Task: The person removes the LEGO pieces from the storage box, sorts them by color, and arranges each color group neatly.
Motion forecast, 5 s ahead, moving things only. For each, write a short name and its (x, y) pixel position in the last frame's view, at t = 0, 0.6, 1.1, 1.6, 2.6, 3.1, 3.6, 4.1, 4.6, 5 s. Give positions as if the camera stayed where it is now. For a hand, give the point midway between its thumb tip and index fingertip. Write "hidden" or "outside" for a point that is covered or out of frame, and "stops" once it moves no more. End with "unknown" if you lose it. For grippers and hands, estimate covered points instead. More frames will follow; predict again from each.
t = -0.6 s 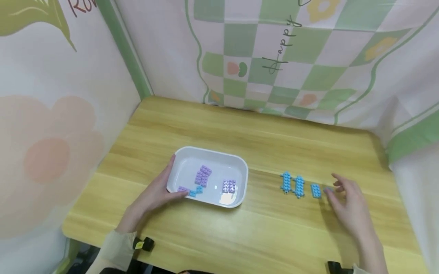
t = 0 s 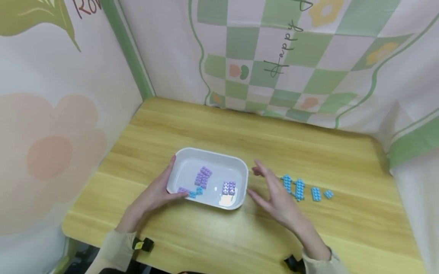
small blue square LEGO brick: (200, 191) (200, 191) (200, 191) (202, 193) (229, 184) (285, 184) (343, 196) (342, 197) (335, 196) (334, 196)
right hand: (262, 176) (217, 186) (209, 193) (209, 194) (236, 185) (293, 185) (349, 197) (349, 198) (341, 198) (340, 183)

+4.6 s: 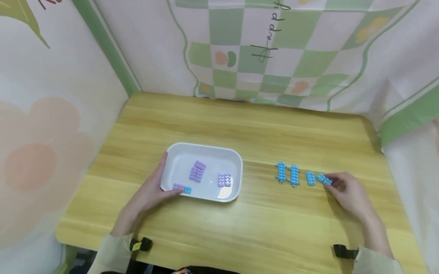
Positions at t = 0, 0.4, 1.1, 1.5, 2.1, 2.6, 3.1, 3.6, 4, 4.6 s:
small blue square LEGO brick: (188, 190) (188, 190) (188, 190) (188, 190) (188, 190) (188, 190) (188, 190) (191, 181) (198, 175) (223, 174)
right hand: (335, 182) (332, 168) (281, 151) (252, 155) (216, 169) (202, 189) (196, 191) (200, 183) (207, 177) (231, 176)

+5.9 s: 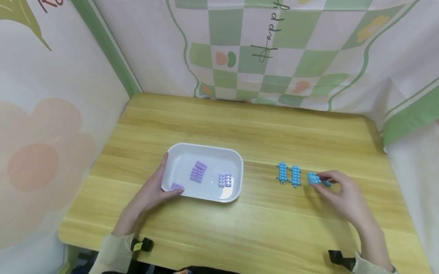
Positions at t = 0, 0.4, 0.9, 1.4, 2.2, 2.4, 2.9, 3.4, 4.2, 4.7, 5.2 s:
small blue square LEGO brick: (316, 179) (340, 183) (337, 187) (333, 185) stops
purple rectangular LEGO brick: (201, 165) (201, 165) (201, 165) (201, 165) (201, 165) (201, 165) (201, 165) (201, 165) (203, 168) (204, 170) (212, 171)
right hand: (325, 181) (348, 184) (345, 188) (341, 184) (280, 167) (258, 167) (222, 170) (212, 167) (211, 170) (212, 171) (219, 172)

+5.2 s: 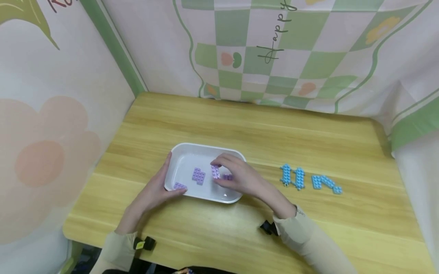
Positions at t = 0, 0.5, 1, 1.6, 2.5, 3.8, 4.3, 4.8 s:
purple rectangular LEGO brick: (215, 172) (236, 176) (262, 185) (279, 195) (284, 199) stops
right hand: (222, 173) (243, 177) (268, 185) (284, 195) (290, 197) (226, 177) (212, 178) (209, 181)

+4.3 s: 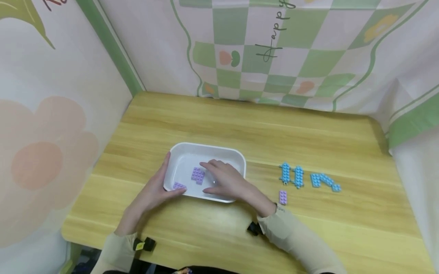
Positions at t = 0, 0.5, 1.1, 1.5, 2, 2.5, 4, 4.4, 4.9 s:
purple rectangular LEGO brick: (200, 177) (201, 177) (205, 176) (213, 174) (227, 178) (263, 183) (291, 200) stops
right hand: (212, 177) (209, 180) (213, 176) (220, 175) (234, 179) (270, 183) (296, 201) (296, 198) (273, 175)

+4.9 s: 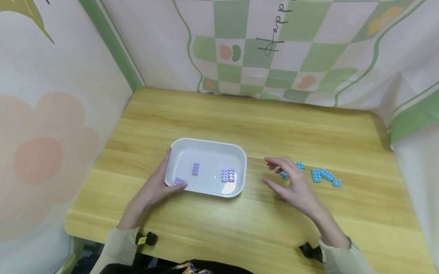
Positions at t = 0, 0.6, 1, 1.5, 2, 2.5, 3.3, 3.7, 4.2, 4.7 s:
purple rectangular LEGO brick: (195, 169) (195, 169) (195, 169) (195, 169) (194, 175) (199, 170) (231, 172) (243, 176) (266, 187) (290, 193)
right hand: (274, 171) (225, 163) (209, 167) (204, 173) (203, 175) (207, 172) (239, 173) (252, 178) (274, 188) (298, 193)

